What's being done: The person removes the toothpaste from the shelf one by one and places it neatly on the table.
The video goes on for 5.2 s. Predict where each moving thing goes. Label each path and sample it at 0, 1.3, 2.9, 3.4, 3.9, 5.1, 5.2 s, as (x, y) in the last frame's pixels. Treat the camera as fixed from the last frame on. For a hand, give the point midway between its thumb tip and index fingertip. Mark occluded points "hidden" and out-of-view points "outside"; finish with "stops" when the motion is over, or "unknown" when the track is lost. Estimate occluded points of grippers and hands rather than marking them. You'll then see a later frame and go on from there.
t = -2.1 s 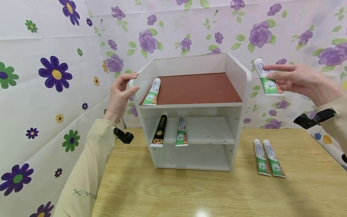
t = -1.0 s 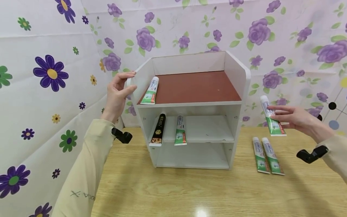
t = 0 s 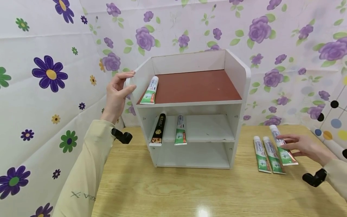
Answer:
green and white toothpaste tube: (283, 146) (286, 154) (288, 155) (286, 156) stops
right hand: (274, 140) (275, 150) (277, 151) unknown

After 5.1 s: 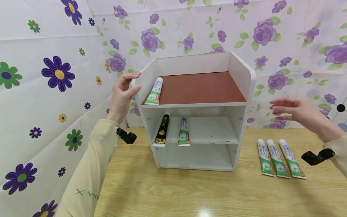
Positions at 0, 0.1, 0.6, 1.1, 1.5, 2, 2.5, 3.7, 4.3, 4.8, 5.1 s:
green and white toothpaste tube: (155, 91) (155, 91) (155, 91) (155, 91) (155, 91) (155, 91) (155, 91) (153, 96) (155, 92) (167, 86) (179, 81)
right hand: (267, 105) (266, 100) (261, 73) (241, 59) (211, 62) (190, 72) (174, 83) (150, 91) (151, 91) (162, 85) (175, 81)

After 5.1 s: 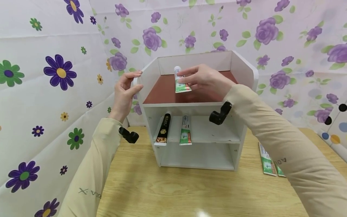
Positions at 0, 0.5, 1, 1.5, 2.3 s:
green and white toothpaste tube: (181, 80) (195, 75) (213, 64) (237, 56) (273, 59)
right hand: (177, 80) (189, 75) (206, 64) (232, 57) (270, 59)

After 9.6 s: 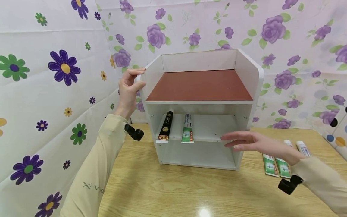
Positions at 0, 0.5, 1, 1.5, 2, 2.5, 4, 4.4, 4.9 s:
green and white toothpaste tube: (188, 128) (188, 128) (188, 128) (188, 128) (187, 129) (187, 130) (200, 149) (209, 158) (227, 164)
right hand: (227, 141) (211, 134) (196, 129) (187, 129) (183, 131) (182, 131) (206, 150) (215, 156) (233, 160)

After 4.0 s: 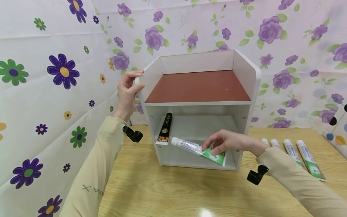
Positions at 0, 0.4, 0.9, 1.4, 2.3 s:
green and white toothpaste tube: (199, 150) (208, 159) (227, 165) (248, 167) (282, 168)
right hand: (205, 151) (214, 157) (232, 161) (252, 162) (285, 163)

